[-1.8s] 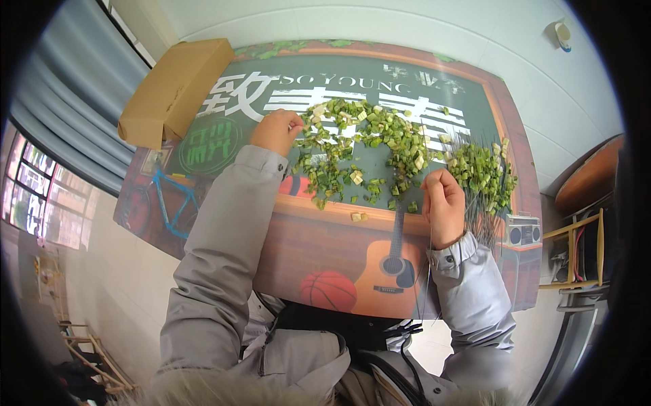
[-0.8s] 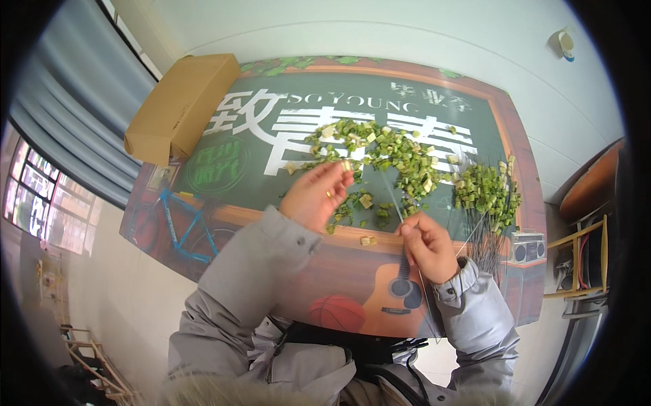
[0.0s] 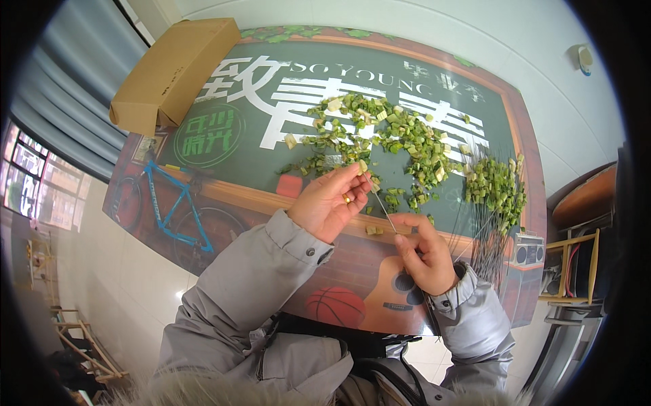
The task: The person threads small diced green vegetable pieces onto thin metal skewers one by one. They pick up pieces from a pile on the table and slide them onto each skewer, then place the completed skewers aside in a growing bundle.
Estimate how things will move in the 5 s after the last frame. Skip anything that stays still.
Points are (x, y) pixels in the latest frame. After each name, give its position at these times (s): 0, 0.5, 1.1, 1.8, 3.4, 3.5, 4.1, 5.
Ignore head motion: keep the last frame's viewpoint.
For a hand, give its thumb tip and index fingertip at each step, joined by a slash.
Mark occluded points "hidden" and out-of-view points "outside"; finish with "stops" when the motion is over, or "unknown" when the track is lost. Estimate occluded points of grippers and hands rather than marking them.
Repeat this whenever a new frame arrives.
thin metal skewer: (405, 250) (407, 249) (408, 246) (411, 244) (423, 235) (424, 236) (407, 244) (405, 246)
pale diced vegetable piece: (362, 166) (363, 166) (392, 204) hidden (414, 202) (415, 202) (395, 222) (394, 224)
left hand: (352, 166)/(359, 172) (353, 168)/(359, 170) (383, 203)/(387, 203) unknown
right hand: (399, 242)/(394, 219) (400, 241)/(397, 219) (400, 238)/(404, 231) (403, 234)/(404, 233) (418, 218)/(416, 220) (419, 219)/(416, 220) (400, 239)/(403, 240) (399, 240)/(400, 241)

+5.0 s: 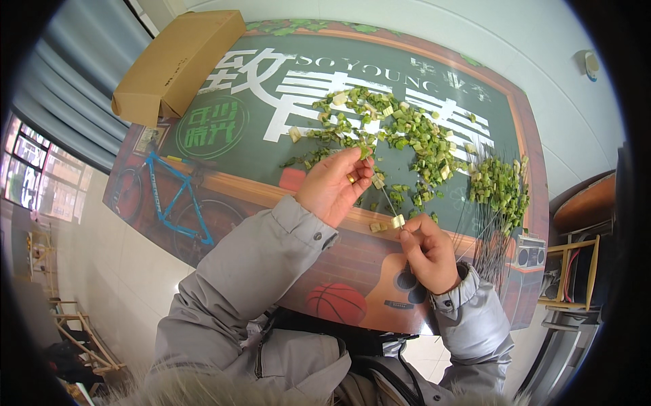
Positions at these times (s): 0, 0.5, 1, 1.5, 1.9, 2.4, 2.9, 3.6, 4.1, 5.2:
thin metal skewer: (409, 244) (413, 243) (414, 240) (415, 239) (413, 243) (419, 237) (422, 233) (421, 235) (406, 240) (405, 243)
pale diced vegetable piece: (398, 221) (400, 214) (403, 207) (405, 209) (402, 213) (410, 207) (416, 200) (412, 201) (395, 218) (394, 221)
green diced vegetable piece: (365, 152) (389, 177) (396, 196) (392, 187) (396, 194) (406, 193) (411, 186) (406, 187) (387, 205) (386, 208)
left hand: (354, 150)/(363, 153) (378, 177)/(384, 174) (394, 207)/(396, 194) (395, 211)/(402, 192) (390, 189)/(394, 190) (392, 192)/(395, 192) (308, 116)/(306, 117) (321, 115)/(319, 107) (339, 144)/(353, 138) (350, 155)/(358, 148)
right hand: (403, 238)/(404, 238) (406, 232)/(406, 233) (407, 229)/(409, 231) (409, 231)/(411, 234) (408, 231)/(410, 234) (415, 224)/(417, 229) (419, 216)/(419, 218) (417, 216)/(417, 223) (400, 235)/(404, 239) (399, 240)/(405, 242)

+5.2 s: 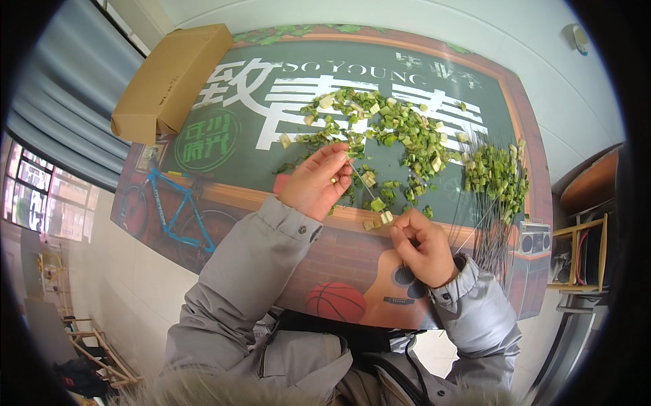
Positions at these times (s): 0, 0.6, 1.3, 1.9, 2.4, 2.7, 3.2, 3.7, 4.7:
thin metal skewer: (400, 239) (403, 236) (404, 235) (416, 228) (415, 226) (413, 228) (398, 236) (397, 235) (403, 233)
pale diced vegetable piece: (387, 217) (390, 213) (392, 211) (409, 197) (407, 195) (404, 196) (385, 216) (386, 217) (392, 210)
green diced vegetable piece: (377, 205) (384, 204) (388, 202) (404, 184) (402, 182) (399, 185) (378, 204) (379, 207) (386, 200)
small green vegetable piece: (345, 154) (377, 186) (381, 189) (401, 174) (399, 172) (395, 173) (373, 195) (373, 197) (381, 188)
small green vegetable piece: hidden hidden hidden hidden hidden hidden (338, 140) (337, 142) (372, 168)
left hand: (338, 156)/(345, 148) (366, 183)/(374, 173) (378, 202)/(387, 182) (366, 181)/(374, 172) (323, 119)/(320, 117) (328, 121)/(324, 117) (329, 140)/(337, 143) (327, 141)/(337, 145) (362, 169)/(369, 168)
right hand: (393, 236)/(399, 238) (396, 231)/(400, 233) (398, 229)/(401, 231) (411, 214)/(413, 219) (410, 211)/(412, 218) (408, 211)/(411, 217) (394, 233)/(398, 235) (393, 237)/(397, 237) (398, 228)/(402, 231)

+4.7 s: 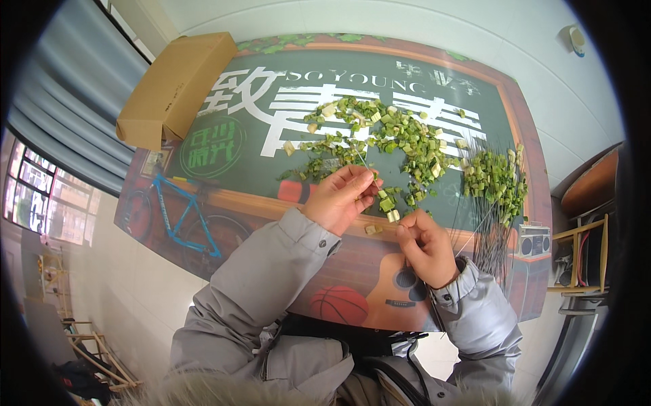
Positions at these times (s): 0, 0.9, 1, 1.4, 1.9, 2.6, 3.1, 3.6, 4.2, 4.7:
thin metal skewer: (404, 238) (429, 229) (455, 224) (519, 216) hidden hidden hidden hidden hidden hidden
pale diced vegetable piece: (393, 215) (419, 194) (450, 183) hidden hidden hidden hidden hidden hidden hidden
green diced vegetable piece: (388, 205) (416, 181) (446, 169) hidden hidden hidden hidden hidden hidden hidden
small green vegetable piece: (382, 194) (413, 172) hidden hidden hidden hidden hidden hidden hidden hidden
small green vegetable piece: (373, 175) (410, 165) hidden hidden hidden hidden hidden hidden hidden hidden
bundle of vegetable skewers: (494, 193) (494, 193) (494, 193) (494, 193) (486, 198) (477, 201) (477, 201) (482, 200) (500, 214) (500, 214)
left hand: (364, 175)/(370, 174) (366, 168)/(372, 178) (369, 168)/(374, 175) (389, 184)/(394, 188) (389, 187)/(394, 191) (400, 220)/(394, 221) (417, 254)/(410, 243) (465, 244)/(471, 225) (381, 286)/(391, 278) (372, 288)/(382, 283)
right hand: (399, 232)/(403, 236) (425, 207)/(422, 212) (456, 203)/(452, 208) (518, 191)/(522, 194) (490, 195)/(510, 191) (504, 205)/(513, 205) (501, 216)/(514, 212) (471, 231)/(496, 193) (529, 219)/(538, 196) (559, 316)/(578, 262)

